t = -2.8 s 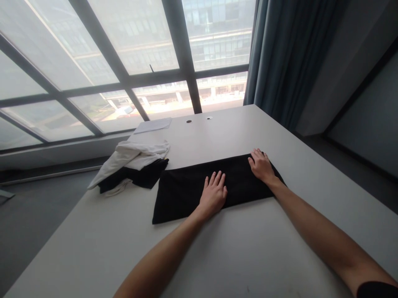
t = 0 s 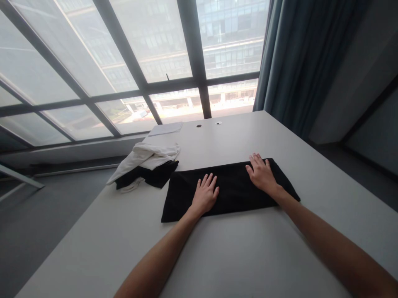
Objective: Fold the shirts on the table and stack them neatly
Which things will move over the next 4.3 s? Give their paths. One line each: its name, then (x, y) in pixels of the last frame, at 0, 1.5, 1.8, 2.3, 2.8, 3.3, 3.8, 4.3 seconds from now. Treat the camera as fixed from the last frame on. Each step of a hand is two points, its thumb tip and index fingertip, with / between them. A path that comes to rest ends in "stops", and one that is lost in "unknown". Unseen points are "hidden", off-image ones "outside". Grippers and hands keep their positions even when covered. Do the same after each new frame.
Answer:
left hand: (218, 188)/(217, 177) (238, 175)/(230, 166) (238, 175)/(231, 166) (238, 174)/(231, 166) (240, 175)/(232, 166) stops
right hand: (248, 167)/(249, 157) (249, 172)/(250, 163) (260, 166)/(265, 158) (279, 167)/(284, 170) (271, 171)/(279, 172) (273, 170)/(275, 170) (273, 166)/(272, 164) (267, 159)/(265, 156)

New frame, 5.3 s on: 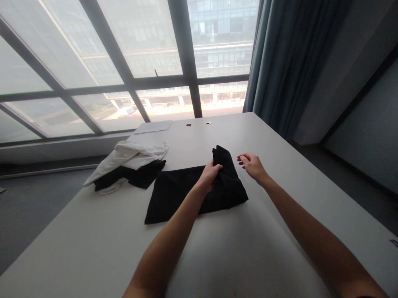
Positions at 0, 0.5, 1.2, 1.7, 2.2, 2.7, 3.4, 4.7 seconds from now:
black shirt: (208, 189) (194, 185) (181, 192) stops
left hand: (223, 167)/(224, 160) (197, 157)/(198, 151) (163, 187)/(164, 181) (162, 187)/(164, 182) (157, 183)/(154, 173) (177, 184)/(174, 173) (177, 182)/(174, 172) (142, 176)/(146, 168)
right hand: (241, 156)/(237, 159) (210, 197)/(217, 170) (218, 206)/(203, 191) (217, 207)/(200, 195) (217, 206)/(200, 198) (215, 211)/(200, 200) (195, 174)/(201, 164) (207, 177)/(207, 168)

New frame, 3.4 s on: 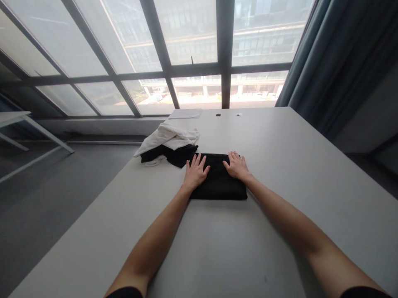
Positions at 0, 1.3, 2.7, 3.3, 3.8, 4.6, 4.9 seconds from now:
left hand: (209, 166)/(206, 156) (180, 154)/(183, 148) (206, 167)/(203, 157) (212, 172)/(209, 161) stops
right hand: (225, 162)/(230, 153) (240, 166)/(239, 158) (232, 174)/(229, 164) (229, 171)/(225, 161) (211, 165)/(210, 156) (228, 158)/(230, 151) (225, 155)/(227, 146)

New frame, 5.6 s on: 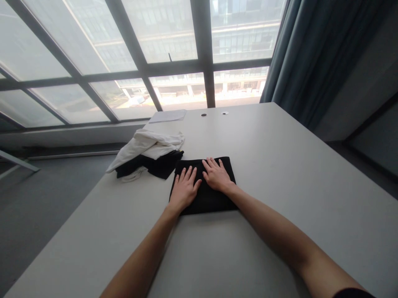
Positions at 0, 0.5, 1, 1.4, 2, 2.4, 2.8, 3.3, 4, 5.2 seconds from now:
black shirt: (204, 186) (204, 186) (203, 187) (204, 187) (202, 186) (227, 176) (273, 157) (295, 141) stops
left hand: (199, 180)/(196, 169) (190, 169)/(189, 162) (179, 181)/(174, 170) (182, 184)/(178, 183) (179, 179)/(171, 171) (202, 170)/(198, 159) (250, 152)/(244, 144) (278, 136)/(269, 129) (274, 135)/(273, 128) (264, 161)/(266, 153)

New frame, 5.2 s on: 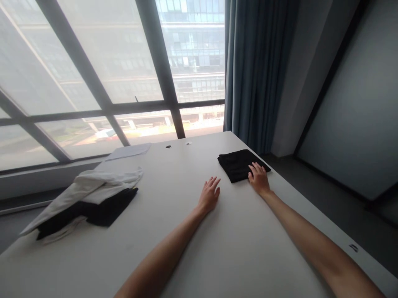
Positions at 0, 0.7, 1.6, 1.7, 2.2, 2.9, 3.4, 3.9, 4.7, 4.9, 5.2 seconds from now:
white shirt: (90, 189) (90, 189) (90, 189) (90, 189) (90, 189) (90, 189) (90, 189) (96, 192) (174, 198) stops
left hand: (217, 187)/(219, 178) (173, 214)/(173, 202) (174, 215)/(174, 203) unknown
right hand: (249, 173)/(248, 166) (178, 215)/(181, 202) (180, 216)/(182, 203) stops

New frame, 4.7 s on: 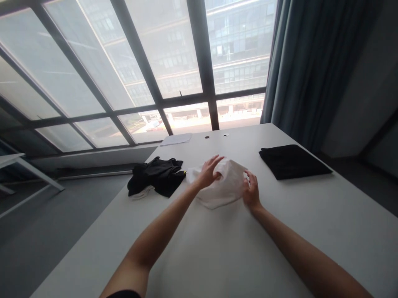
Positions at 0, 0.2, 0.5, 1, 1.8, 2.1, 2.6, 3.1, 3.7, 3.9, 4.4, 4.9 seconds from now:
white shirt: (219, 183) (219, 181) (217, 181) (222, 183) (221, 183) (220, 183) (222, 184) (228, 185) (233, 190) (232, 186) (228, 151) (227, 202)
left hand: (219, 172)/(223, 159) (224, 186)/(221, 169) (224, 188)/(222, 177) (215, 183)/(214, 173) (214, 172)/(212, 165) (251, 181)/(250, 176) (222, 168)/(224, 164) (204, 177)/(202, 171) (205, 171)/(206, 165) (202, 165)/(202, 164) (180, 133)/(183, 131) (189, 234)/(191, 234)
right hand: (246, 179)/(245, 171) (245, 178)/(243, 171) (242, 180)/(240, 175) (260, 176)/(256, 173) (263, 177)/(259, 175) (271, 173)/(268, 170) (248, 180)/(242, 176) (246, 186)/(252, 194) (251, 171)/(253, 168) (253, 165)/(253, 163) (261, 121)/(257, 123) (279, 228)/(273, 227)

